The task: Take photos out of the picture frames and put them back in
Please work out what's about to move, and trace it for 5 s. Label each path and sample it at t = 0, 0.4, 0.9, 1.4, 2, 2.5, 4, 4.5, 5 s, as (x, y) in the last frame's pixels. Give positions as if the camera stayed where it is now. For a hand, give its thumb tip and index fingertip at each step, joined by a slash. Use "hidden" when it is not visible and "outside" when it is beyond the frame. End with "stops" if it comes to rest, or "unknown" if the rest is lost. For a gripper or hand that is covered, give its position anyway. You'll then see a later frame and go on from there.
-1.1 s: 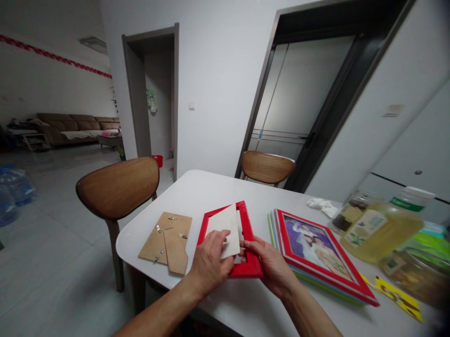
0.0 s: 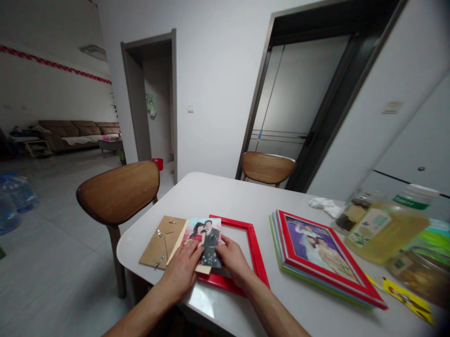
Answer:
brown frame backing board: (162, 241) (162, 241) (162, 241) (162, 241) (162, 241) (162, 241) (234, 245) (232, 243) (230, 244)
couple photo with white backing card: (201, 242) (198, 219) (233, 254) (237, 251) (234, 249) (231, 250) hidden hidden hidden
left hand: (189, 269)/(205, 248) (187, 231)/(190, 223) (212, 248)/(208, 238) (219, 266)/(218, 244) (221, 273)/(223, 265) (194, 266)/(196, 245) (225, 273)/(224, 263) (226, 283)/(225, 270) (226, 282)/(225, 271)
right hand: (210, 242)/(208, 232) (218, 242)/(214, 246) (250, 248)/(245, 237) (251, 243)/(243, 234) (245, 240)/(248, 239) (240, 243)/(244, 233) (248, 270)/(245, 256) (237, 278)/(230, 265) (244, 267)/(240, 254)

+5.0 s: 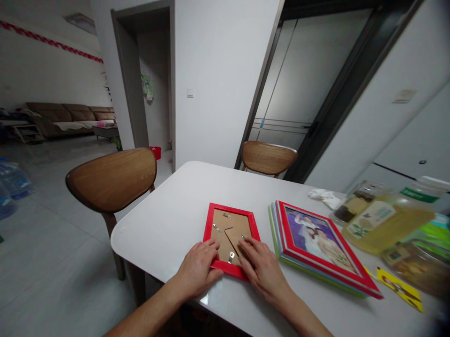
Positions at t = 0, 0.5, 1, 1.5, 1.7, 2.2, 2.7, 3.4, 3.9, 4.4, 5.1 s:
red picture frame (red-dress couple photo): (232, 239) (232, 240) (230, 240) (230, 239) (230, 240) (228, 239) (229, 242) (237, 244) (245, 240) (304, 244) (399, 251)
left hand: (223, 273)/(222, 262) (223, 272)/(221, 263) (221, 274)/(221, 260) (221, 274)/(221, 256) (221, 275)/(221, 257) (221, 274)/(220, 262) (219, 278)/(220, 256) (215, 276)/(218, 251) (217, 266)/(215, 246) (287, 286)/(250, 226) (305, 261)/(293, 228)
right hand: (241, 258)/(238, 244) (247, 242)/(246, 244) (234, 241)/(231, 234) (221, 238)/(215, 234) (222, 236)/(215, 228) (226, 214)/(227, 216) (236, 210)/(235, 213) (253, 237)/(247, 236) unknown

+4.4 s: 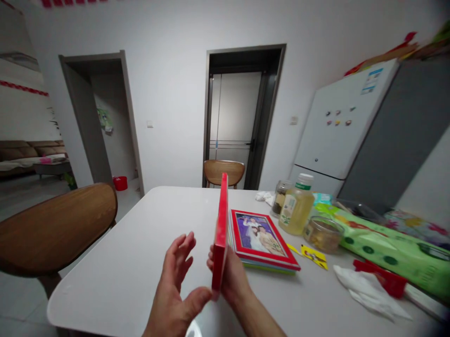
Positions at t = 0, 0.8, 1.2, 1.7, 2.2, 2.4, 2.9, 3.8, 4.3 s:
red picture frame (red-dress couple photo): (213, 245) (271, 233) (222, 216) (190, 207) (184, 211) stops
couple photo with white backing card: hidden (265, 233) (222, 217) (194, 208) stops
red picture frame with purple wedding photo: (260, 236) (260, 236) (223, 243) (199, 230) (197, 214) stops
stack of blue and green picture frames: (260, 266) (260, 266) (224, 250) (200, 234) (195, 234) stops
left hand: (208, 287)/(188, 243) (248, 262)/(238, 234) (205, 246)/(199, 225) (182, 238)/(177, 222) (179, 255)/(183, 245) (180, 257)/(184, 249) (182, 257)/(184, 238) (176, 193)/(187, 216) (179, 197)/(190, 222)

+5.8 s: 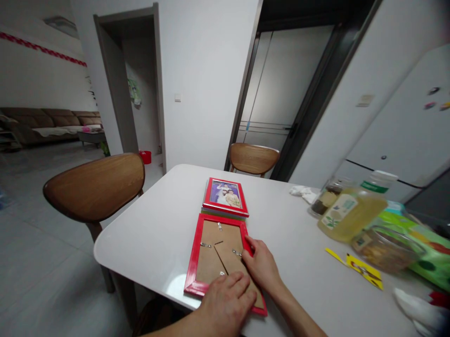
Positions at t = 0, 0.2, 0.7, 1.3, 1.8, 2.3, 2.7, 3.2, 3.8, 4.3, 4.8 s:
red picture frame (red-dress couple photo): (224, 258) (224, 258) (223, 257) (221, 257) (221, 258) (221, 257) (221, 257) (222, 286) (224, 260) (246, 260) (236, 261)
brown frame backing board: (224, 256) (220, 253) (220, 253) (220, 253) (220, 253) (220, 253) (218, 252) (217, 245) (162, 246) (158, 245) (158, 245)
couple photo with white backing card: (228, 189) (228, 189) (228, 189) (228, 189) (228, 189) (228, 189) (228, 189) (228, 189) (228, 189) (237, 253) (194, 241)
left hand: (253, 313)/(263, 294) (220, 277)/(223, 250) (201, 262)/(201, 236) (196, 260)/(198, 236) (195, 261)/(199, 236) (194, 261)/(198, 236) (196, 261)/(197, 236) (204, 252)/(204, 238) (149, 237)/(148, 230) (242, 300)/(233, 253) (181, 251)/(176, 228)
right hand: (247, 248)/(244, 236) (245, 252)/(242, 238) (242, 250)/(239, 240) (202, 241)/(203, 242) (219, 228)/(217, 226) (223, 282)/(213, 270) (224, 268)/(223, 256) (229, 263)/(223, 247) (249, 252)/(248, 237) (257, 243)/(248, 231) (260, 248)/(253, 242)

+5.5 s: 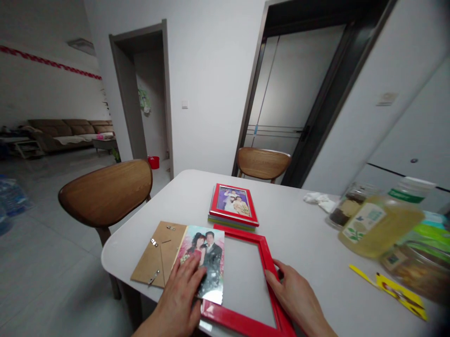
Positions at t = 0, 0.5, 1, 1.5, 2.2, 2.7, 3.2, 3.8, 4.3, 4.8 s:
brown frame backing board: (160, 254) (160, 254) (160, 254) (160, 254) (160, 254) (184, 246) (220, 264) (240, 270) (234, 271) (234, 271)
couple photo with white backing card: (202, 261) (192, 232) (246, 271) (245, 274) (244, 271) (261, 273) (261, 273) hidden hidden hidden
left hand: (194, 301)/(209, 270) (178, 251)/(183, 237) (216, 272)/(209, 249) (226, 316)/(227, 279) (227, 306)/(230, 281) unknown
right hand: (269, 267)/(270, 259) (273, 265)/(270, 253) (267, 260)/(263, 245) (259, 256)/(251, 244) (258, 260)/(262, 248) (159, 283)/(172, 264) (216, 302)/(217, 270) (255, 306)/(249, 284) (260, 273)/(255, 261) (251, 294)/(241, 278)

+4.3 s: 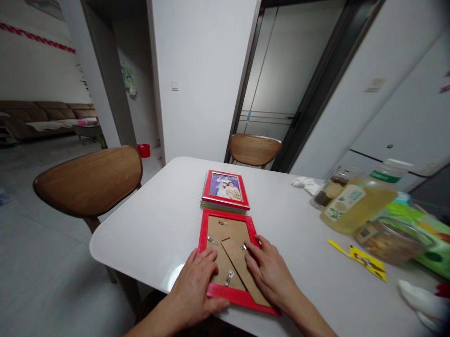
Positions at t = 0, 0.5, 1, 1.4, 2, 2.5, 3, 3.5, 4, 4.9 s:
red picture frame (red-dress couple photo): (231, 255) (228, 254) (228, 254) (228, 255) (230, 256) (230, 258) (246, 234) (298, 248) (288, 238) (296, 241)
brown frame backing board: (230, 254) (230, 254) (230, 254) (230, 254) (230, 254) (230, 254) (236, 221) hidden hidden hidden
couple photo with white backing card: hidden hidden hidden hidden hidden hidden hidden (297, 244) (287, 235) (294, 239)
red picture frame with purple wedding photo: (226, 187) (226, 187) (226, 187) (226, 187) (226, 187) (226, 187) (226, 187) (226, 187) (226, 187) (220, 220)
left hand: (227, 308)/(221, 275) (228, 311)/(220, 276) (227, 308)/(218, 281) (224, 311)/(217, 283) (224, 312)/(215, 284) (226, 316)/(218, 275) (230, 284)/(230, 283) (276, 261)/(268, 233) (258, 243)/(253, 221) (213, 237)/(213, 223)
right hand: (250, 253)/(246, 242) (241, 272)/(233, 259) (236, 306)/(223, 283) (217, 247)/(209, 241) (222, 221)/(221, 224) (228, 214)/(229, 219) (247, 250)/(232, 246) (320, 240)/(320, 230) (305, 225)/(305, 220) (239, 225)/(238, 209)

